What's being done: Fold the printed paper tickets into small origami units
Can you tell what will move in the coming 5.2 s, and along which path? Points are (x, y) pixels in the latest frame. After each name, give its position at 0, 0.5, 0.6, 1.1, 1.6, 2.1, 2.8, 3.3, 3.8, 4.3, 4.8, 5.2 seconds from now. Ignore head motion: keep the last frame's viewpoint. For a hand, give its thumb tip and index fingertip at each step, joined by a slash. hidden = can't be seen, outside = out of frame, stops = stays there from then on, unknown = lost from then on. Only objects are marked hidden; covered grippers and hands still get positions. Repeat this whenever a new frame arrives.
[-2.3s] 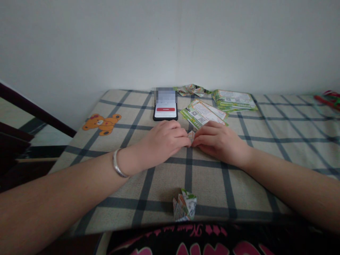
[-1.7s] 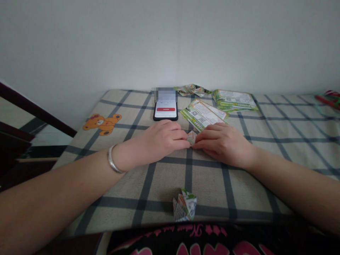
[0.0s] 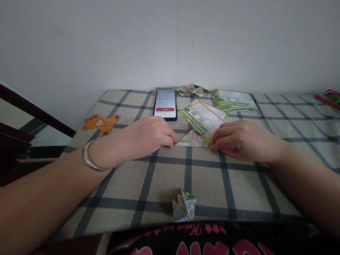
small folded printed paper ticket: (192, 140) (192, 139) (192, 139) (188, 142) (184, 143) (186, 143) (187, 139) (186, 138) (189, 140) (194, 143) (194, 140) (195, 139)
left hand: (169, 138)/(172, 150) (179, 143)/(180, 140) (180, 145)/(183, 138) (184, 148)/(187, 133) (183, 151)/(186, 134) (183, 147)/(187, 139) (186, 143)/(188, 136) (186, 142)/(187, 137) (188, 142)/(189, 141) (186, 144)/(186, 145) stops
right hand: (222, 146)/(213, 152) (213, 140)/(207, 139) (208, 143)/(203, 138) (201, 150)/(194, 141) (200, 148)/(193, 140) (199, 145)/(196, 141) (198, 141)/(202, 139) (201, 139)/(201, 136) (200, 143)/(198, 139) (198, 143)/(199, 144) (200, 142)/(199, 142) (198, 146)/(197, 145)

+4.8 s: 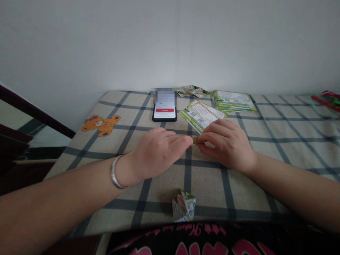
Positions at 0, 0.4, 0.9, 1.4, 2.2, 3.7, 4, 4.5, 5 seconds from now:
small folded printed paper ticket: (194, 141) (195, 140) (192, 142) (191, 140) (193, 145) (188, 130) (187, 141) (190, 142) (191, 140)
left hand: (184, 145)/(186, 146) (185, 145)/(185, 147) (188, 146)/(180, 147) (188, 144)/(187, 140) (190, 145)/(185, 149) (182, 140)/(183, 136) (180, 136)/(187, 139) (185, 140)/(186, 140) (187, 140)/(187, 139)
right hand: (199, 144)/(198, 143) (198, 147)/(196, 146) (196, 143)/(201, 144) (196, 144)/(195, 143) (201, 150)/(202, 152) (202, 135)/(201, 132) (198, 143)/(193, 140) (195, 148)/(191, 146) (198, 144)/(198, 144)

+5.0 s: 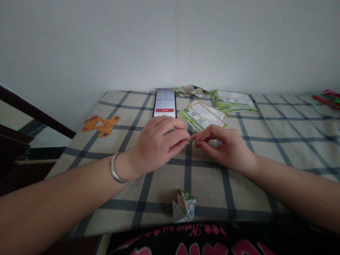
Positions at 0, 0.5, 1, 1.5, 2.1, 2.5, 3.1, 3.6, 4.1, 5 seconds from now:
small folded printed paper ticket: (191, 140) (191, 138) (190, 141) (191, 142) (193, 142) (192, 143) (187, 148) (189, 146) (193, 140) (194, 146)
left hand: (186, 140)/(187, 139) (187, 143)/(184, 141) (185, 144)/(185, 144) (187, 146)/(184, 149) (186, 149)/(181, 154) (185, 150)/(180, 156) (186, 147)/(185, 145) (186, 147)/(182, 149) (186, 145)/(183, 145) (191, 147)/(183, 151)
right hand: (198, 144)/(198, 144) (200, 143)/(203, 141) (200, 143)/(198, 141) (198, 145)/(197, 143) (197, 145)/(199, 145) (197, 145)/(199, 145) (197, 145)/(196, 144) (197, 142)/(199, 143) (196, 141)/(201, 138) (200, 148)/(203, 152)

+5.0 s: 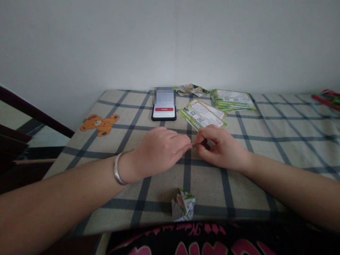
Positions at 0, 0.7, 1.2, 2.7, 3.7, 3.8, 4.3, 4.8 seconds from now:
small folded printed paper ticket: (193, 145) (189, 143) (186, 142) (191, 144) (188, 140) (187, 140) (186, 141) (186, 138)
left hand: (190, 146)/(182, 150) (184, 141)/(183, 147) (184, 139)/(185, 148) (189, 143)/(184, 146) (185, 141)/(183, 145) (185, 140)/(183, 145) (187, 139)/(188, 142) (183, 135)/(182, 138)
right hand: (199, 147)/(202, 151) (199, 145)/(198, 147) (195, 142)/(192, 144) (194, 146)/(194, 146) (198, 143)/(195, 141) (197, 141)/(195, 139) (196, 145)/(197, 146) (198, 140)/(199, 140)

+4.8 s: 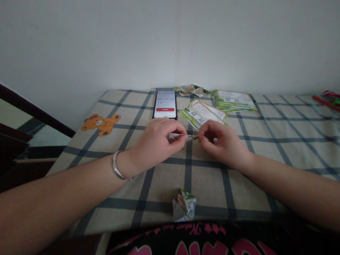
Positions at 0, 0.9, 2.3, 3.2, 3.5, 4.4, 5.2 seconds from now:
small folded printed paper ticket: (188, 138) (184, 133) (191, 137) (182, 145) (178, 149) (187, 141) (187, 141)
left hand: (185, 135)/(183, 138) (182, 130)/(180, 125) (189, 139)/(189, 138) (189, 142)/(190, 144) (189, 142)/(190, 147) (188, 142)/(188, 146) (188, 140)/(187, 146)
right hand: (200, 141)/(200, 141) (201, 130)/(205, 127) (194, 140)/(195, 142) (194, 146)/(193, 143) (195, 151)/(190, 145) (192, 145)/(196, 146) (197, 148)/(197, 144)

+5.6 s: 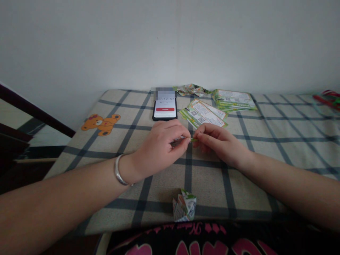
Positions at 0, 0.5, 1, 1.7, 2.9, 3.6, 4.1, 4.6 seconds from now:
small folded printed paper ticket: (188, 138) (187, 141) (186, 136) (186, 130) (193, 131) (191, 135) (190, 138) (190, 140)
left hand: (188, 138)/(188, 143) (189, 140)/(188, 145) (184, 134)/(185, 138) (182, 130)/(185, 125) (193, 146)/(190, 127) (188, 141)/(190, 130) (185, 140)/(190, 134) (184, 142)/(187, 135)
right hand: (195, 137)/(197, 140) (192, 147)/(196, 146) (198, 144)/(197, 143) (199, 130)/(202, 132) (193, 139)/(194, 127) (196, 139)/(192, 128) (199, 139)/(191, 132) (202, 142)/(191, 134)

